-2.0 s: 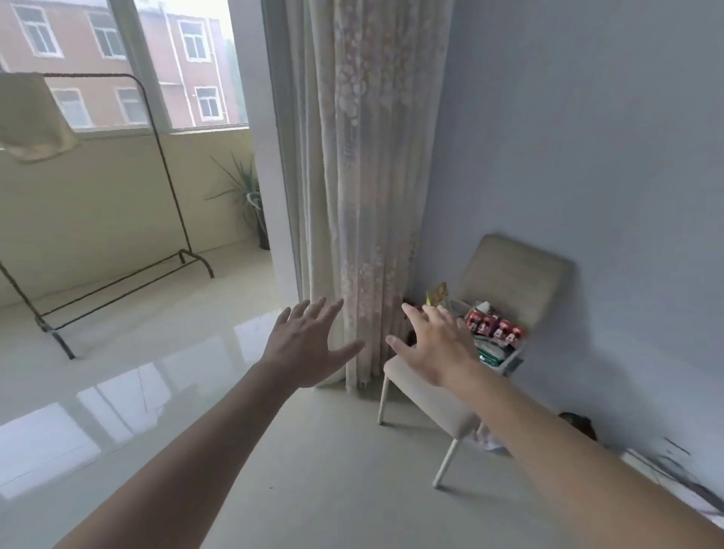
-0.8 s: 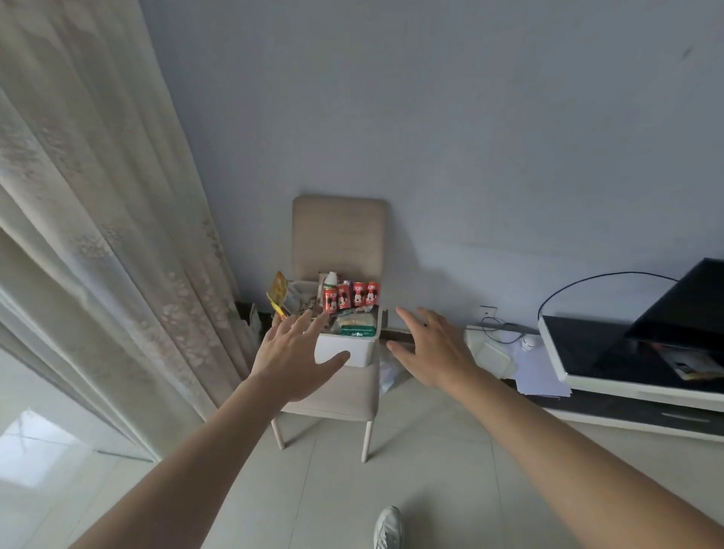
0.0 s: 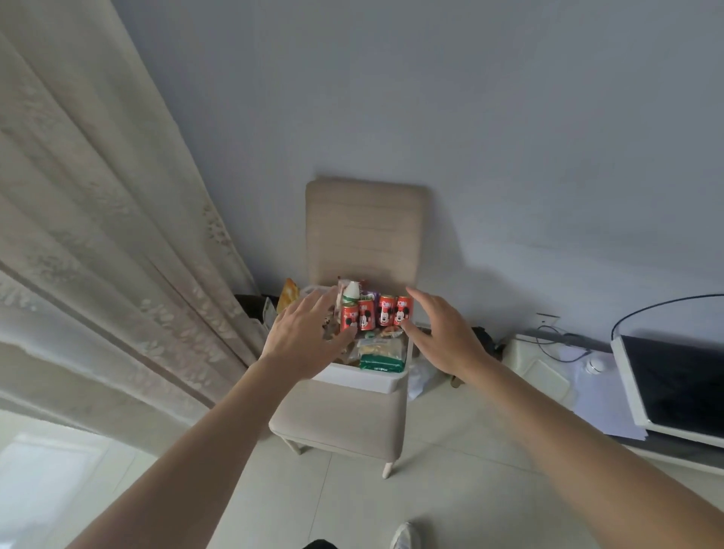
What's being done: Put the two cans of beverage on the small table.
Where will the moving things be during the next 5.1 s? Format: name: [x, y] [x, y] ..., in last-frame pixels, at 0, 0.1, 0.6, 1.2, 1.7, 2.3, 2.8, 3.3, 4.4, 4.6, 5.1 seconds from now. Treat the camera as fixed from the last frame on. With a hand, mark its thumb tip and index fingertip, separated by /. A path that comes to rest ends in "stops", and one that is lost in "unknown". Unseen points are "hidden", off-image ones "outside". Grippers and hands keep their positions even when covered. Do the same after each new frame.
red Mickey Mouse beverage can: [350, 317] [350, 317] [350, 317] [350, 317] [348, 317] [347, 315] [347, 310] [354, 250] outside hidden hidden
red Mickey Mouse beverage can: [366, 314] [366, 314] [366, 314] [366, 314] [364, 313] [363, 312] [364, 308] [385, 250] outside hidden hidden
left hand: [357, 324]/[338, 284] [351, 314]/[333, 277] [343, 281]/[336, 263] [351, 316]/[342, 297] [354, 320]/[344, 302] [353, 318]/[345, 301] [350, 316]/[344, 294] [358, 258]/[353, 232] outside unknown
right hand: [400, 319]/[408, 287] [392, 309]/[400, 278] [365, 287]/[380, 264] [362, 308]/[374, 290] [359, 322]/[369, 298] [362, 316]/[367, 300] [359, 311]/[366, 296] [378, 261]/[390, 238] unknown

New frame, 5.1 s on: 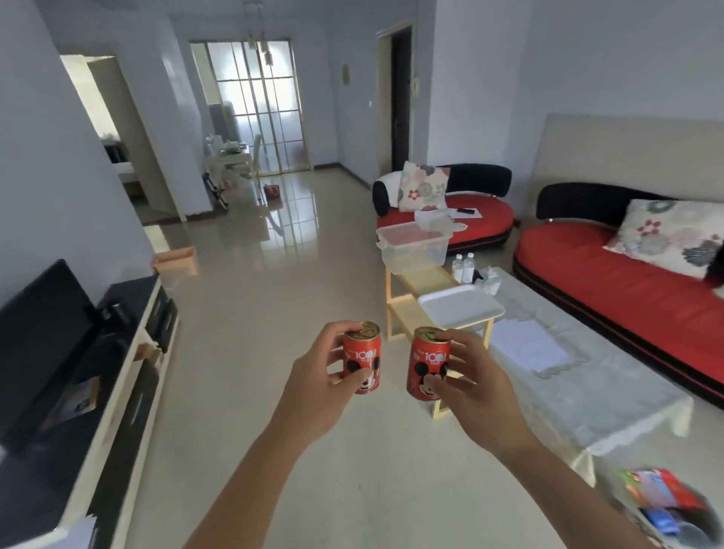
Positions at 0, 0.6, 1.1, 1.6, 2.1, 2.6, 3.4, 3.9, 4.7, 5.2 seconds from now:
red Mickey Mouse beverage can: [362, 358] [444, 287] [411, 236] [413, 228] [424, 211] [449, 203] [476, 229] [467, 245] [445, 264] [441, 271]
red Mickey Mouse beverage can: [429, 363] [494, 305] [450, 249] [450, 236] [461, 224] [472, 213] [491, 240] [480, 255] [452, 272] [451, 275]
left hand: [366, 371]/[362, 328] [445, 298]/[450, 270] [411, 243]/[415, 222] [412, 235]/[417, 217] [423, 218]/[429, 202] [446, 211]/[455, 197] [473, 234]/[481, 224] [463, 250]/[469, 241] [442, 270]/[445, 260] [438, 277]/[442, 267]
right hand: [430, 381]/[436, 340] [495, 319]/[500, 287] [451, 259]/[457, 237] [449, 245]/[455, 224] [460, 232]/[467, 214] [471, 222]/[476, 203] [485, 245]/[497, 236] [476, 260]/[486, 253] [448, 275]/[456, 272] [448, 280]/[453, 272]

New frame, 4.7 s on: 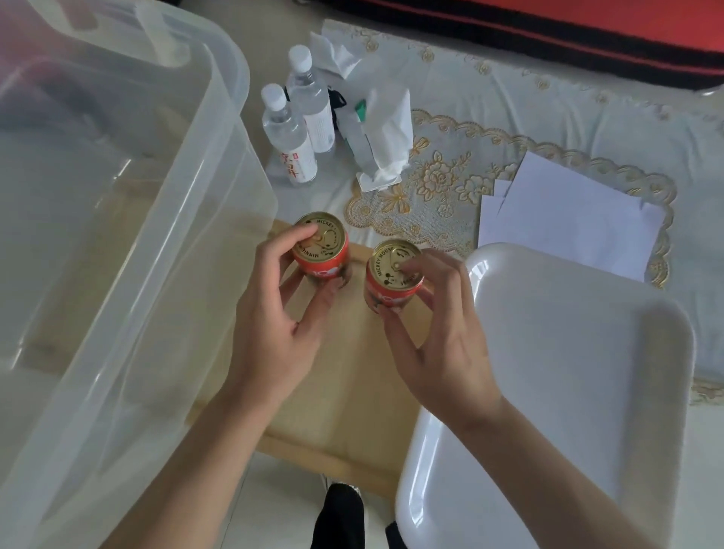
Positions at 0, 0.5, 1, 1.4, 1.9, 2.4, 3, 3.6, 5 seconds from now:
red Mickey Mouse beverage can: [322, 249] [325, 278] [325, 265] [323, 272] hidden hidden hidden hidden hidden
red Mickey Mouse beverage can: [393, 275] [390, 285] [389, 285] [392, 291] hidden hidden hidden hidden hidden
left hand: [334, 284]/[310, 232] [331, 310]/[312, 262] [334, 297]/[315, 249] [334, 305]/[292, 216] unknown
right hand: [389, 301]/[405, 263] [389, 308]/[398, 274] [386, 311]/[400, 275] [401, 333]/[413, 246] unknown

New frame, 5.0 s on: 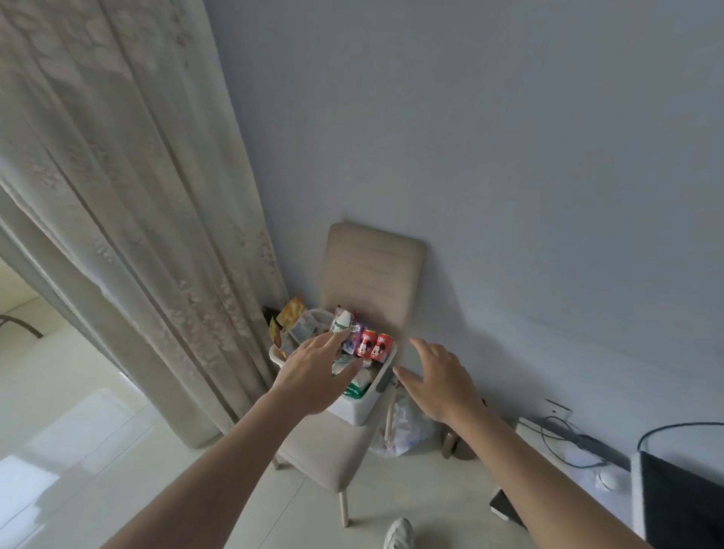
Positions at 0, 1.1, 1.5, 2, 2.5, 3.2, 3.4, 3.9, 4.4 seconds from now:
red Mickey Mouse beverage can: [366, 344] [366, 344] [369, 341] [373, 342] [373, 343] [365, 290] [372, 262] [431, 225] [668, 528]
red Mickey Mouse beverage can: [381, 348] [381, 348] [381, 346] [384, 349] [383, 350] [394, 310] [405, 286] [475, 277] outside
left hand: [362, 358]/[348, 325] [369, 334]/[364, 318] [372, 339]/[369, 324] [372, 341]/[373, 330] [371, 342]/[374, 330] [364, 291]/[367, 279] [369, 266]/[373, 249] [422, 231]/[430, 205] [630, 522]/[707, 517]
right hand: [395, 363]/[411, 334] [382, 332]/[395, 328] [376, 339]/[389, 331] [377, 345]/[388, 334] [377, 344]/[388, 334] [387, 310]/[399, 294] [396, 289]/[409, 269] [454, 280]/[484, 251] outside

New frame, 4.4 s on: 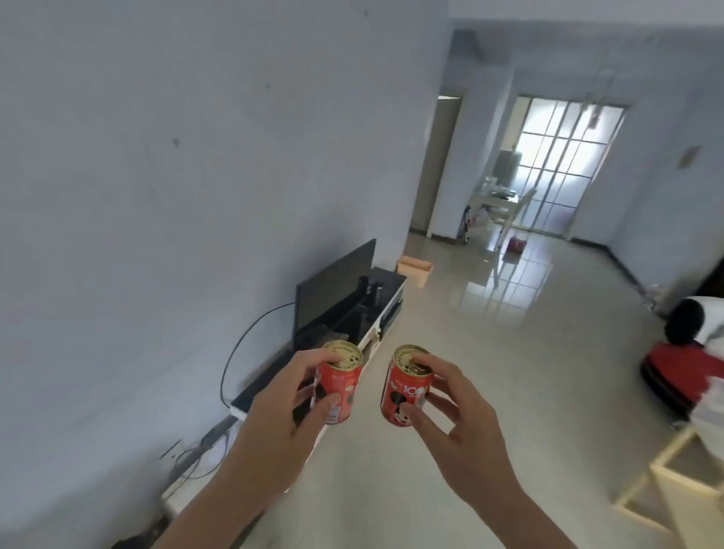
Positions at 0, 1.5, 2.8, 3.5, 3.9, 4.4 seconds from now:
red Mickey Mouse beverage can: [337, 381] outside outside outside outside outside
red Mickey Mouse beverage can: [406, 386] outside outside outside outside outside
left hand: [336, 394]/[344, 361] outside outside outside outside outside
right hand: [408, 409]/[413, 361] outside outside outside outside outside

